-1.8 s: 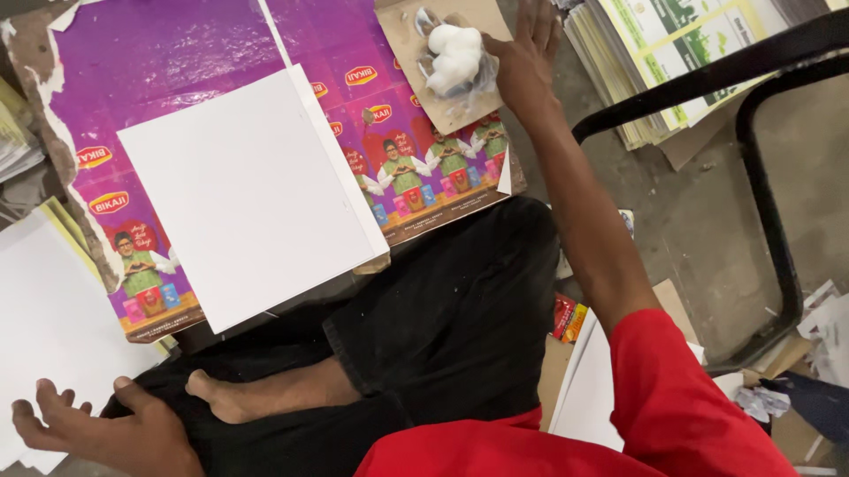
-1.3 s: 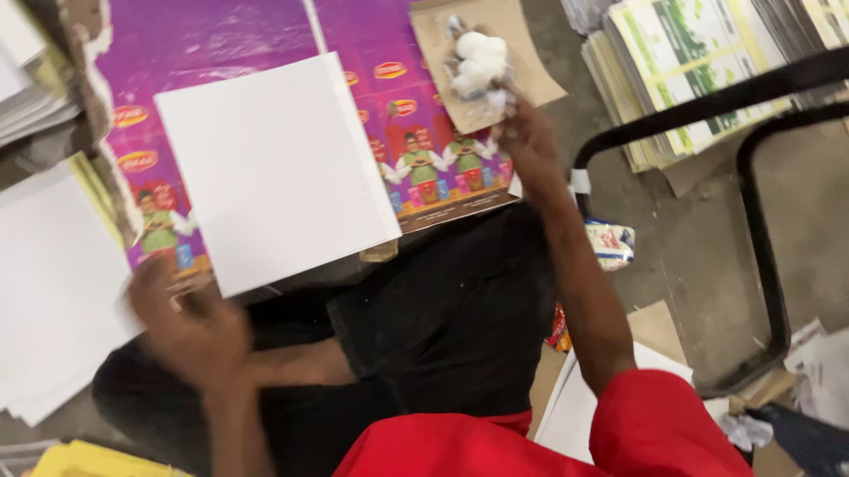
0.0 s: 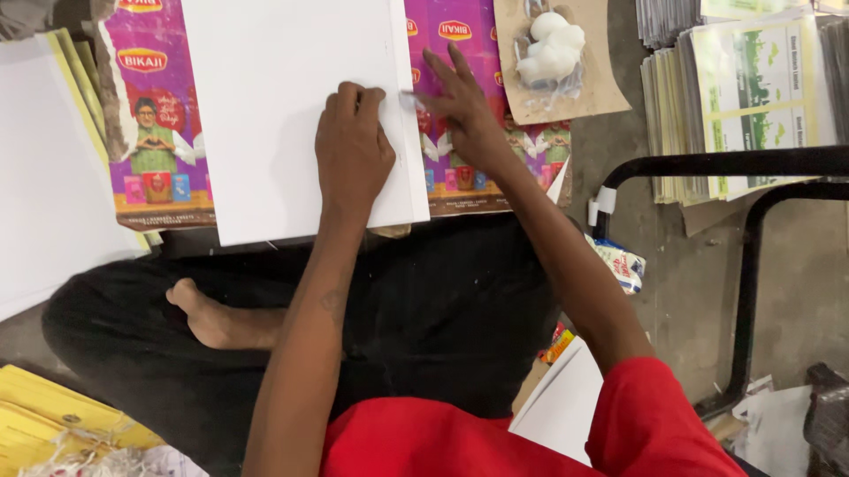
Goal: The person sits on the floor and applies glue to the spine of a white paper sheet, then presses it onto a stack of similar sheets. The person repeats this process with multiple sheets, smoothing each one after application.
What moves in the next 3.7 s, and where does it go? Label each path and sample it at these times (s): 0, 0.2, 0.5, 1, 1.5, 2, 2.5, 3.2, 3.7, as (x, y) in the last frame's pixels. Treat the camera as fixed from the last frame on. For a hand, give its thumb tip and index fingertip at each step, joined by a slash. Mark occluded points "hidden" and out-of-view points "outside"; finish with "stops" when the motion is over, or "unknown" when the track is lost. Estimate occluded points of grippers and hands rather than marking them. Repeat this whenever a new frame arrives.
white paper sheet with yellow strip: (305, 106) (305, 106) (305, 106) (305, 106) (305, 125) (307, 125) stops
left hand: (369, 126)/(378, 96) (371, 120)/(378, 94) (398, 116)/(384, 102) (425, 129)/(378, 99) (405, 133)/(380, 117) (401, 129)/(390, 134) (398, 136)/(383, 130) (395, 138)/(379, 115) (397, 137)/(380, 115)
right hand: (453, 112)/(405, 95) (458, 162)/(406, 150) (474, 222)/(420, 222) (497, 217)/(465, 193) (483, 198)/(478, 170) (483, 193)/(485, 158) (471, 185)/(503, 128) (394, 62)/outside (393, 50)/outside

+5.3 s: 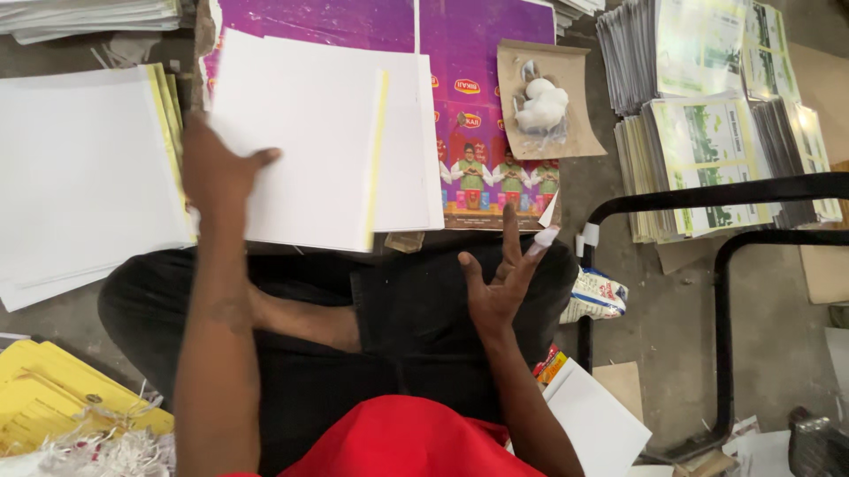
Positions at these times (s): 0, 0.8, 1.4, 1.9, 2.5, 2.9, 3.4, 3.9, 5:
white paper sheet with yellow strip: (295, 143) (91, 165) stops
white paper sheet with yellow strip: (405, 143) (405, 143) (405, 143) (405, 143) (405, 143) (405, 143) (405, 143) (350, 138) (347, 139)
left hand: (279, 153)/(193, 116) (81, 146)/(45, 145) (384, 141)/(384, 128) (376, 148)/(383, 125) (382, 144)/(386, 128) (435, 160)/(385, 126) (426, 157)/(382, 132) (417, 154)/(386, 132) (418, 150)/(387, 131)
right hand: (459, 253)/(555, 228) (467, 215)/(486, 170) (420, 89)/(411, 54) (434, 126)/(409, 104) (436, 265)/(414, 234) (465, 227)/(457, 189) (461, 225)/(470, 182) (458, 180)/(488, 132) (419, 177)/(464, 129)

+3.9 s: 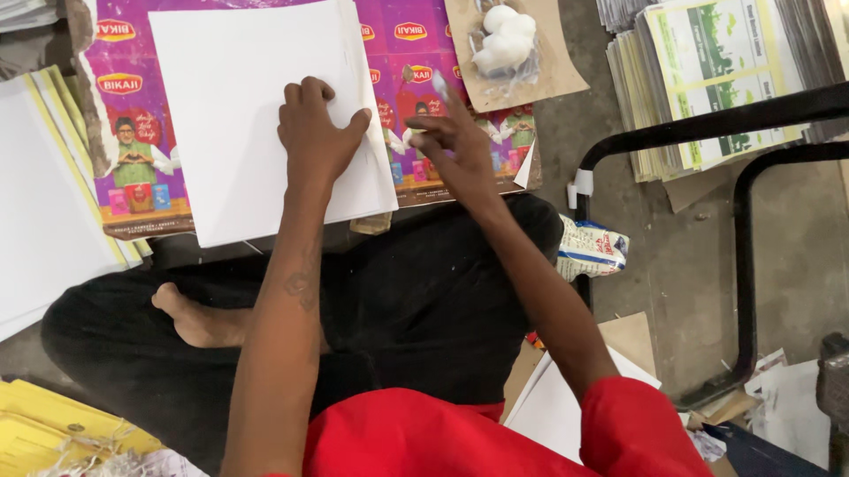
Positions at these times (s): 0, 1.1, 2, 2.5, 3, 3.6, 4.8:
left hand: (369, 118)/(328, 99) (368, 114)/(327, 99) (354, 115)/(328, 91) (353, 114)/(338, 74) (347, 124)/(351, 95) (370, 132)/(348, 84) (363, 138)/(336, 77)
right hand: (415, 143)/(441, 80) (371, 146)/(411, 82) (352, 86)/outside (336, 11)/outside (364, 110)/(409, 15) (383, 134)/(427, 64) (359, 86)/outside

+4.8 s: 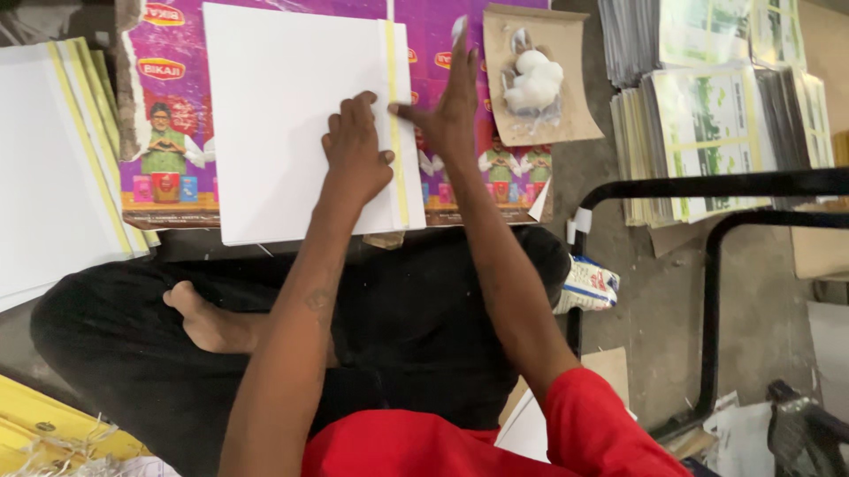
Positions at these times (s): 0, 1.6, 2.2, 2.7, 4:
white paper sheet with yellow strip: (308, 125) hidden outside stops
right hand: (391, 109)/(464, 32) (437, 174)/(497, 136) (424, 173)/(475, 135) (413, 189)/(496, 138) (408, 186)/(475, 131)

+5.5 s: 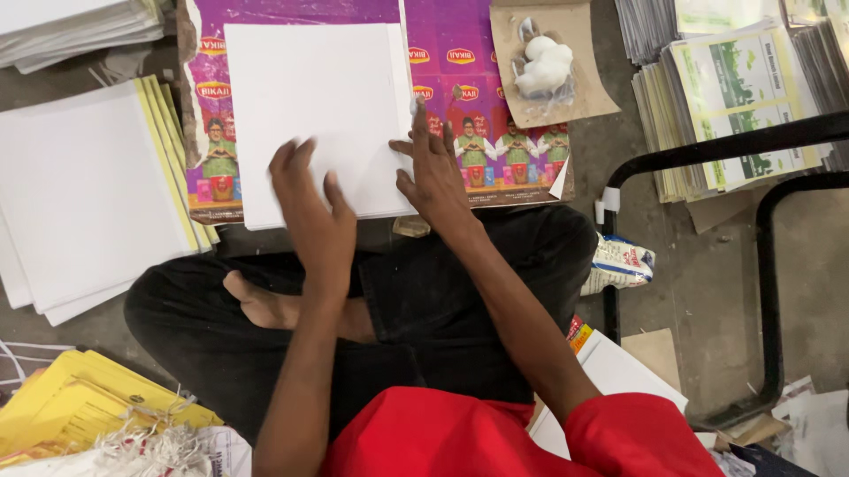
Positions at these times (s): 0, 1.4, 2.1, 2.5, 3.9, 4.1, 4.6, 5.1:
left hand: (330, 172)/(304, 142) (363, 118)/(364, 78) (360, 116)/(362, 79) (366, 110)/(363, 79) (408, 133)/(360, 93) (404, 130)/(363, 95) (393, 126)/(366, 92) (393, 123)/(362, 91)
right hand: (398, 171)/(425, 99) (425, 38)/(383, 24) (454, 150)/(398, 146) (454, 218)/(411, 206) (477, 199)/(460, 164) (472, 195)/(468, 158) (427, 157)/(462, 97) (414, 163)/(417, 128)

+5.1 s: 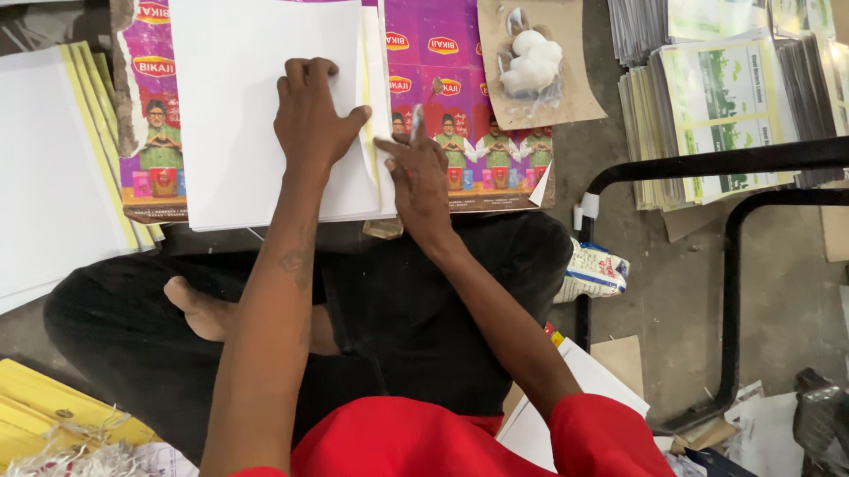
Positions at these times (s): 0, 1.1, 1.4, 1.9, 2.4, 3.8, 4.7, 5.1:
white paper sheet with yellow strip: (279, 109) (269, 108) (274, 110) (274, 109) (274, 109) (281, 115) (211, 118) (218, 106)
left hand: (365, 115)/(331, 76) (356, 116)/(328, 65) (356, 118)/(344, 61) (354, 117)/(349, 60) (352, 113)/(349, 60) (255, 104)/(175, 52) (138, 148)/(91, 122) (127, 145)/(88, 136)

